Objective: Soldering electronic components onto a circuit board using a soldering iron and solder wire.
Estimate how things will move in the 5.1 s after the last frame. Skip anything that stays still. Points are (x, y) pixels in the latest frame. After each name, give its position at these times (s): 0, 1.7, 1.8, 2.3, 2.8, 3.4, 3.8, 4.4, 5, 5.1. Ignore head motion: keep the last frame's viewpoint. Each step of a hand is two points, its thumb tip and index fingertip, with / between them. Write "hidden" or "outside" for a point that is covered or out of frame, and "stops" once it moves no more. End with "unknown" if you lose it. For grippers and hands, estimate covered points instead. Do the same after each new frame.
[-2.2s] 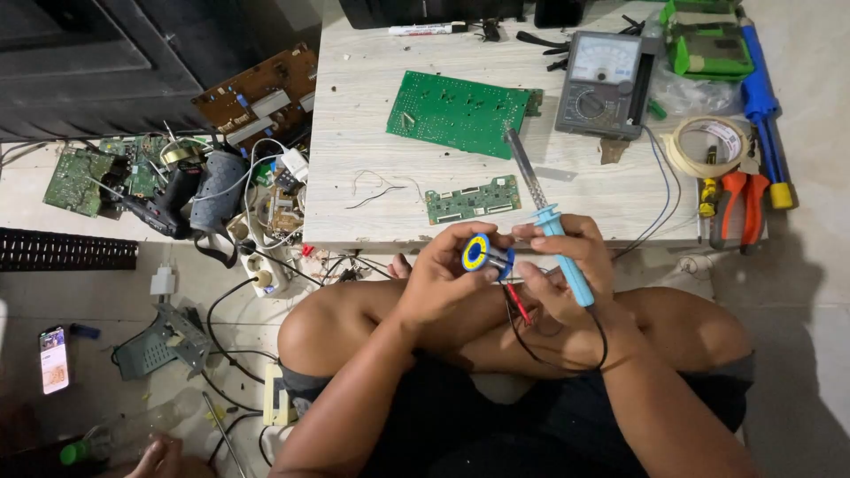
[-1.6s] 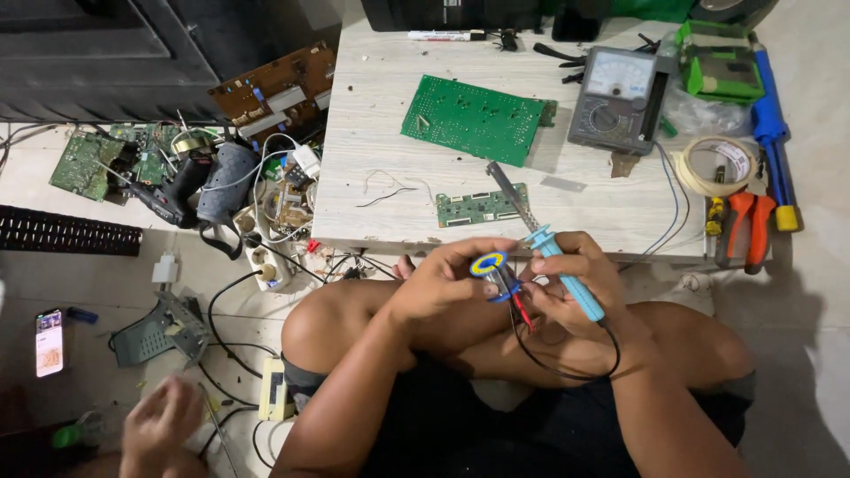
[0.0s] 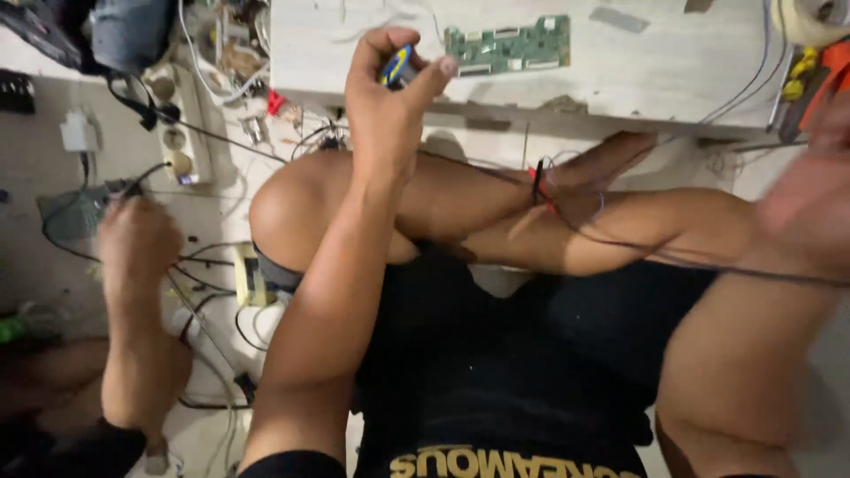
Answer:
blue and yellow solder spool: (397, 68) (486, 48) (487, 48) (484, 47) (481, 46) (482, 50) (481, 46) (483, 47) (492, 57) (493, 58)
left hand: (446, 61)/(414, 44) (493, 57)/(502, 17) (493, 57)/(502, 17) (492, 58)/(499, 20) (491, 54)/(496, 21) (492, 60)/(497, 24) (491, 57)/(495, 20) (492, 56)/(497, 21) (499, 67)/(507, 27) (499, 68)/(507, 28)

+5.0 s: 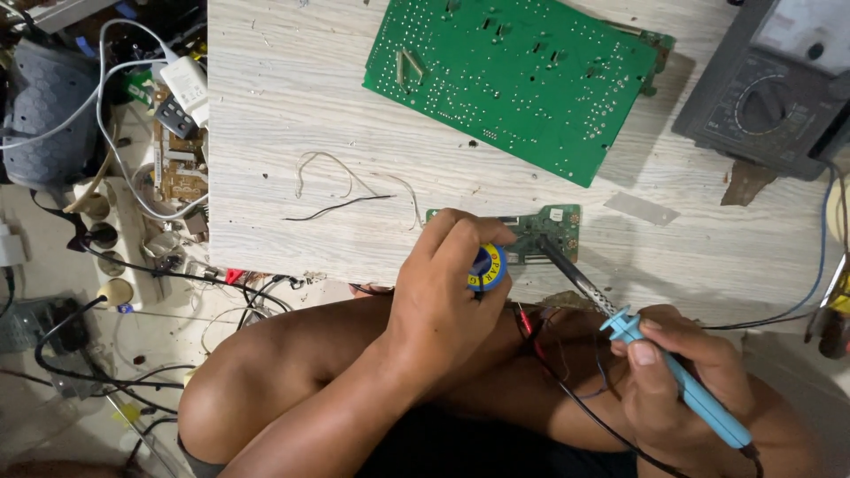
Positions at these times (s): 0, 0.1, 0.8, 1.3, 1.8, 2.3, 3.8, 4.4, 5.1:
light blue soldering iron: (623, 325) (623, 325) (620, 327) (619, 324) (619, 326) (618, 324) (608, 325) (599, 329) (594, 321)
blue and yellow solder spool: (485, 267) (486, 267) (486, 266) (488, 265) (488, 266) (488, 267) (416, 200) (358, 153) (374, 160)
left hand: (493, 272)/(505, 239) (493, 273)/(505, 239) (496, 274)/(507, 239) (497, 273)/(509, 240) (499, 271)/(510, 240) (500, 268)/(513, 238) (452, 209)/(419, 173) (427, 205)/(392, 156) (478, 271)/(460, 227)
right hand: (641, 342)/(650, 326) (641, 342)/(648, 326) (640, 343)/(649, 330) (639, 342)/(647, 328) (637, 342)/(647, 329) (636, 340)/(647, 327) (626, 342)/(630, 334) (616, 338)/(621, 335) (611, 340)/(620, 326)

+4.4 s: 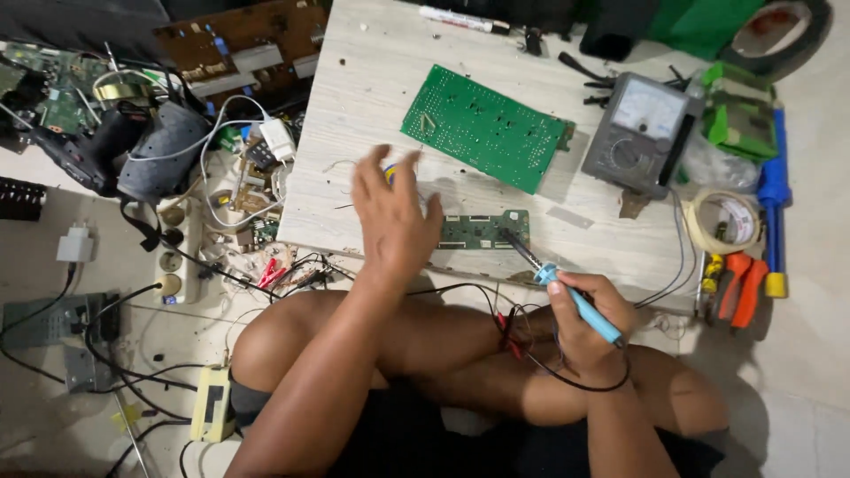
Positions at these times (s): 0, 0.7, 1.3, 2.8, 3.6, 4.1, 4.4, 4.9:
light blue soldering iron: (547, 275) (546, 278) (545, 278) (530, 283) (536, 281) (538, 279) (544, 275) (545, 275)
left hand: (436, 204)/(422, 162) (467, 262)/(455, 231) stops
right hand: (557, 277)/(561, 279) (557, 287)/(563, 282) (557, 284)/(562, 280) (538, 295)/(546, 286) (545, 292)/(553, 286) (548, 289)/(556, 283) (556, 284)/(560, 282) (559, 282)/(562, 280)

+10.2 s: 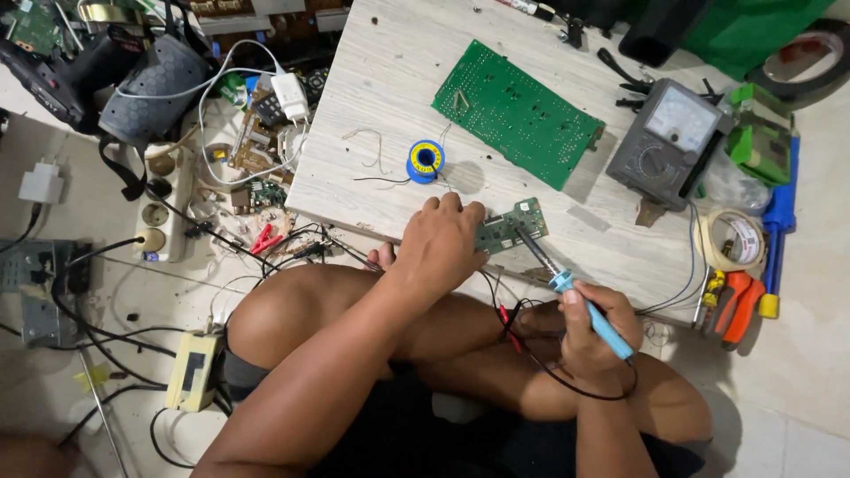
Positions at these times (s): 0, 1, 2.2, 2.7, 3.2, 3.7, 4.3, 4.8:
light blue soldering iron: (562, 280) (594, 278) (611, 280) (610, 282) (624, 277) (614, 267) (632, 271) (620, 271)
left hand: (479, 255)/(473, 221) (484, 258)/(484, 222) (491, 238)/(494, 220) (471, 173)/(473, 165) (441, 156)/(433, 147) (482, 191)/(466, 187) (501, 198)/(505, 191) (523, 216)/(563, 203)
right hand: (574, 286)/(578, 285) (611, 285)/(612, 285) (630, 283)/(625, 285) (627, 291)/(629, 285) (641, 296)/(651, 284) (611, 290)/(633, 276) (647, 283)/(650, 283) (639, 284)/(634, 288)

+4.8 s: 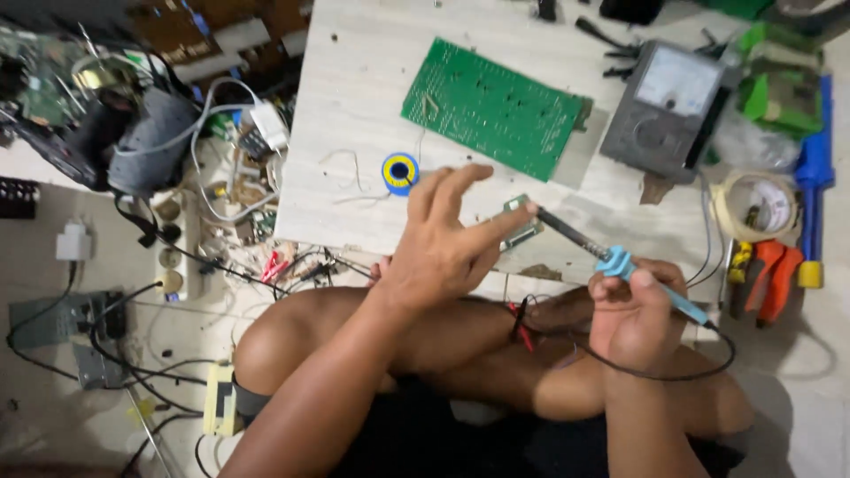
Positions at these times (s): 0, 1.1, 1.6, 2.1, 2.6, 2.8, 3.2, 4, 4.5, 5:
light blue soldering iron: (616, 263) (606, 259) (588, 263) (575, 270) (563, 279) (590, 283) (613, 280) (615, 254) (645, 266) hidden
blue and yellow solder spool: (400, 173) (400, 173) (400, 173) (400, 173) (400, 173) (400, 173) (400, 173) (400, 173) (415, 177) (321, 197)
small narrow green circuit board: (511, 226) (511, 226) (511, 226) (511, 226) (511, 226) (511, 226) (495, 222) (495, 230) stops
left hand: (494, 226)/(529, 209) (465, 222)/(513, 196) (451, 218)/(483, 192) (450, 222)/(490, 196) (433, 223)/(492, 194) (431, 181)/(422, 168) (485, 248)/(474, 222) (482, 206)/(467, 193) (419, 196)/(408, 145) (331, 194)/(316, 156)
right hand: (638, 275)/(634, 280) (630, 271)/(625, 275) (599, 290)/(611, 264) (577, 300)/(595, 281) (563, 304)/(573, 296) (589, 306)/(604, 297) (632, 291)/(632, 286) (624, 271)/(633, 262) (665, 277)/(668, 287) (557, 152)/(556, 164)

